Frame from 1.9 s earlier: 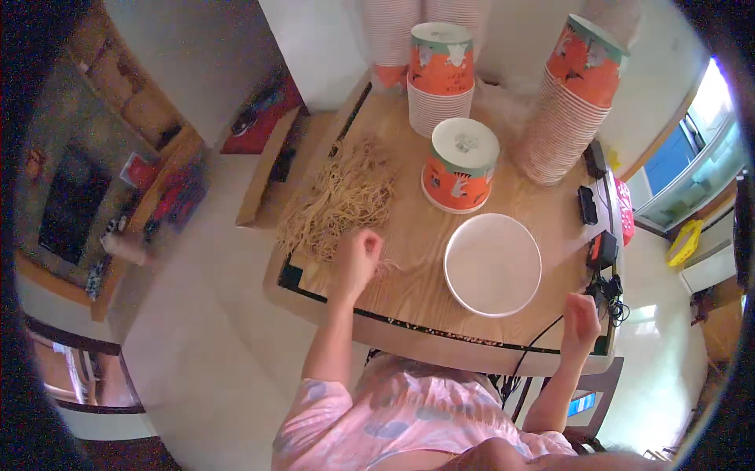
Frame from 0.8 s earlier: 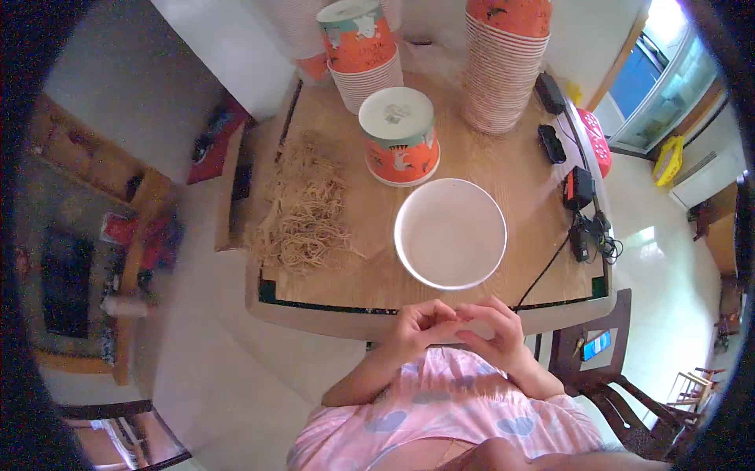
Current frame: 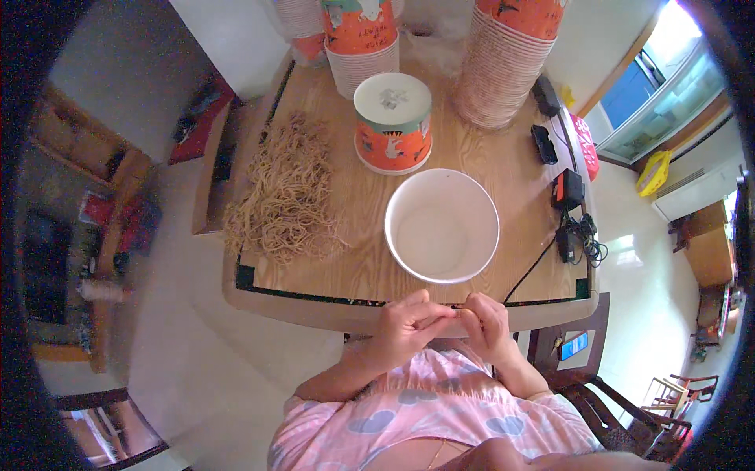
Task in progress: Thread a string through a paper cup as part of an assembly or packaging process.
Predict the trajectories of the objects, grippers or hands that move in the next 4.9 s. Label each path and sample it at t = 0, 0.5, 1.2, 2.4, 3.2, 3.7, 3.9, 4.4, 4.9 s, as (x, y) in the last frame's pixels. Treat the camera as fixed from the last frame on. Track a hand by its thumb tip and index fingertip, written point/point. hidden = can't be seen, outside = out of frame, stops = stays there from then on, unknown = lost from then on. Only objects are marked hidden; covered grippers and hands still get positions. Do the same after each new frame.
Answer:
open paper cup, orange with white inside: (442, 226) (442, 226) (442, 226) (422, 264) (409, 260) stops
single piece of tan twine: (457, 311) (442, 243) (444, 275) (368, 248) (440, 221) (453, 232) (452, 243) (355, 254) (354, 250)
left hand: (451, 319)/(450, 312) (435, 248)/(432, 246) (436, 280)/(431, 278) (436, 231)/(431, 231) (436, 227)/(432, 225) (445, 230)/(441, 233) (452, 241)/(448, 245) (439, 229)/(435, 230) (435, 222)/(430, 227)
right hand: (459, 315)/(462, 317) (486, 205)/(485, 187) (447, 288)/(450, 263) (473, 218)/(465, 216) (459, 231)/(453, 223) (471, 234)/(476, 222) (459, 248)/(462, 235) (474, 219)/(469, 225) (457, 223)/(452, 222)

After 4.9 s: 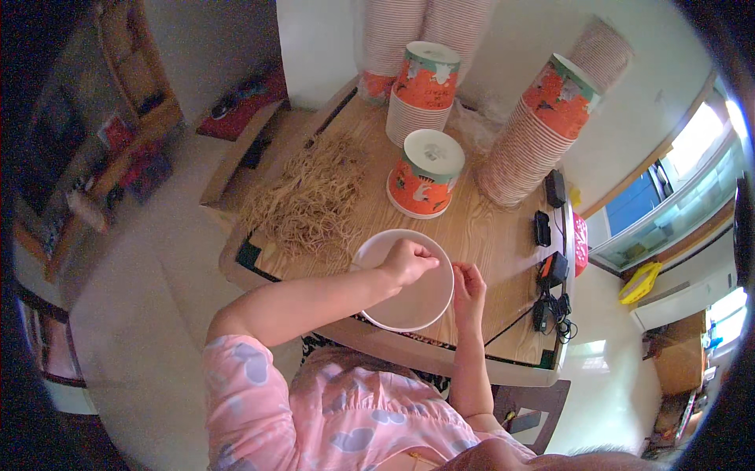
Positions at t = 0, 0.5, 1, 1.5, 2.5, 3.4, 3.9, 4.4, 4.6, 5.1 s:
open paper cup, orange with white inside: (405, 286) (403, 286) (402, 286) (401, 286) (402, 286) (398, 279) (465, 252) stops
single piece of tan twine: (360, 266) (358, 268) (358, 267) (448, 276) (357, 268) (453, 301) (435, 296) (430, 300) stops
left hand: (437, 263)/(431, 267) (437, 266)/(431, 271) (438, 264)/(435, 267) (447, 275)/(445, 278) (434, 264)/(428, 269) (455, 302)/(438, 290) (439, 313)/(436, 306) (431, 299)/(433, 302) (429, 295)/(428, 299) (422, 312)/(424, 305)
right hand: (455, 269)/(451, 267) (455, 269)/(450, 267) (451, 269)/(446, 264) (453, 280)/(459, 269) (457, 265)/(453, 266) (448, 291)/(447, 290) (442, 306)/(436, 308) (428, 317)/(431, 311) (436, 314)/(436, 312) (435, 311)/(436, 309)

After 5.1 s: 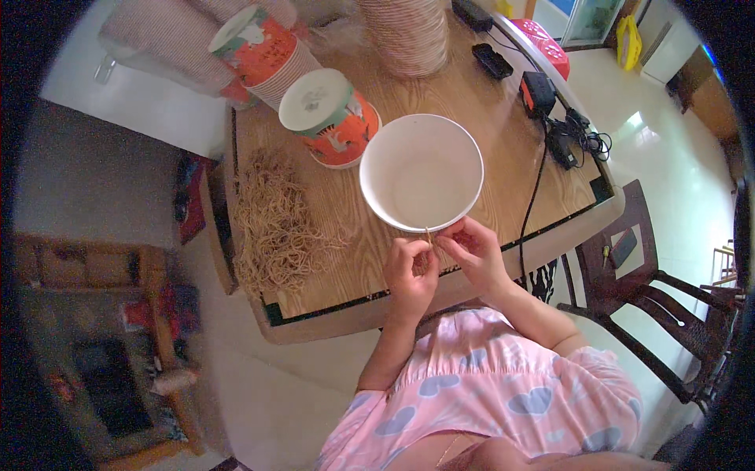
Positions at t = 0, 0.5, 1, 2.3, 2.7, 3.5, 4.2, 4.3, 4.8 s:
left hand: (431, 250)/(425, 245) (426, 254)/(422, 246) (414, 241)/(424, 239) (408, 239)/(422, 243) (415, 242)/(433, 252) (407, 239)/(417, 249) (406, 243)/(421, 240) (398, 243)/(410, 240) (416, 241)/(427, 244)

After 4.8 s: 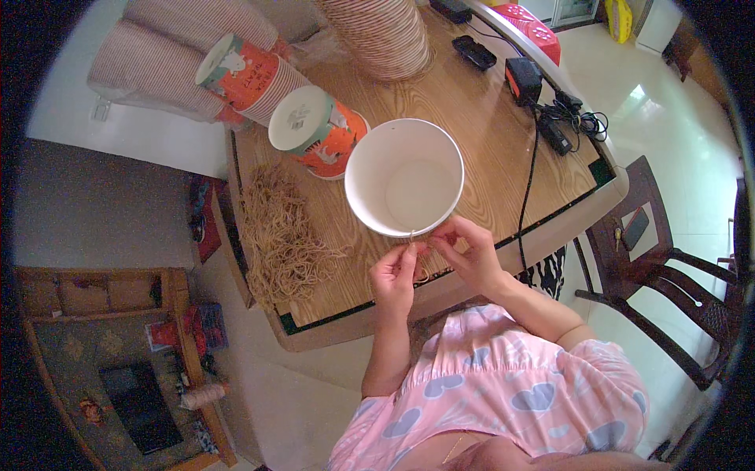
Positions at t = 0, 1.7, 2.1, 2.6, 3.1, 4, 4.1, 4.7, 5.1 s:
left hand: (409, 245)/(421, 247) (416, 246)/(429, 250) (408, 245)/(425, 250) (416, 238)/(411, 233) (422, 243)/(418, 241) stops

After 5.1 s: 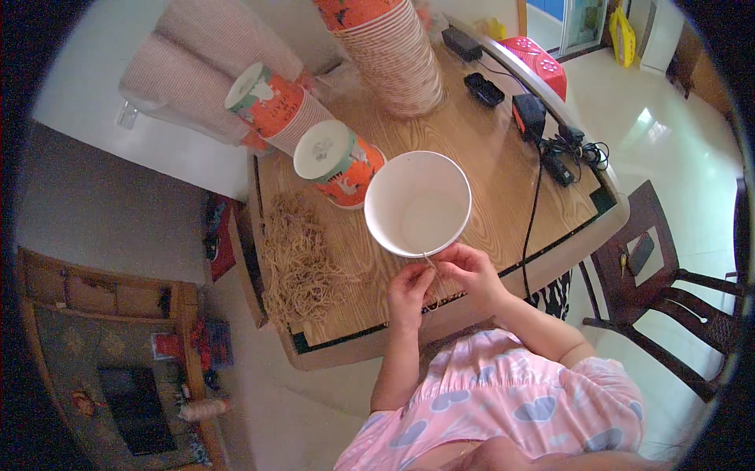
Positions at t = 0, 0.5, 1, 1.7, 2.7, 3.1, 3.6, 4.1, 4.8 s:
left hand: (430, 268)/(428, 269) (433, 267)/(430, 267) (439, 275)/(436, 274) (449, 287)/(447, 283) (433, 273)/(429, 268) (432, 272)/(429, 267) (430, 268)/(426, 260) (434, 268)/(430, 265) (414, 264)/(420, 260)

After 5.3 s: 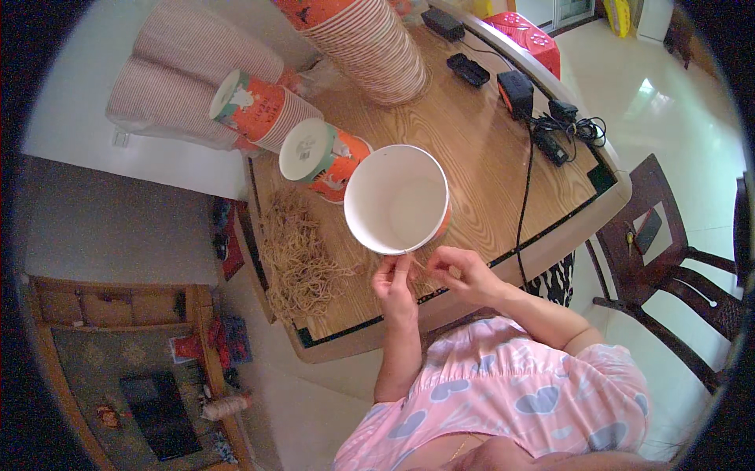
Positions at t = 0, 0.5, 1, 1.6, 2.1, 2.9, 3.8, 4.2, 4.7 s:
single piece of tan twine: (419, 265) (419, 263) (424, 261) (424, 264) (422, 259) (421, 278) (420, 276) (422, 281) (412, 241)
left hand: (407, 254)/(408, 251) (423, 264)/(420, 257) (424, 269)/(420, 267) (427, 268)/(426, 265) (425, 264)/(423, 262) (392, 251)/(397, 246) (388, 255)/(387, 253) (390, 247)/(390, 246) (393, 252)/(390, 250)
right hand: (434, 273)/(435, 269) (430, 270)/(432, 270) (433, 276)/(442, 274) (434, 285)/(442, 282) (437, 283)/(445, 282) (443, 306)/(447, 301) (430, 250)/(427, 237) (418, 247)/(418, 240) (421, 245)/(418, 238)

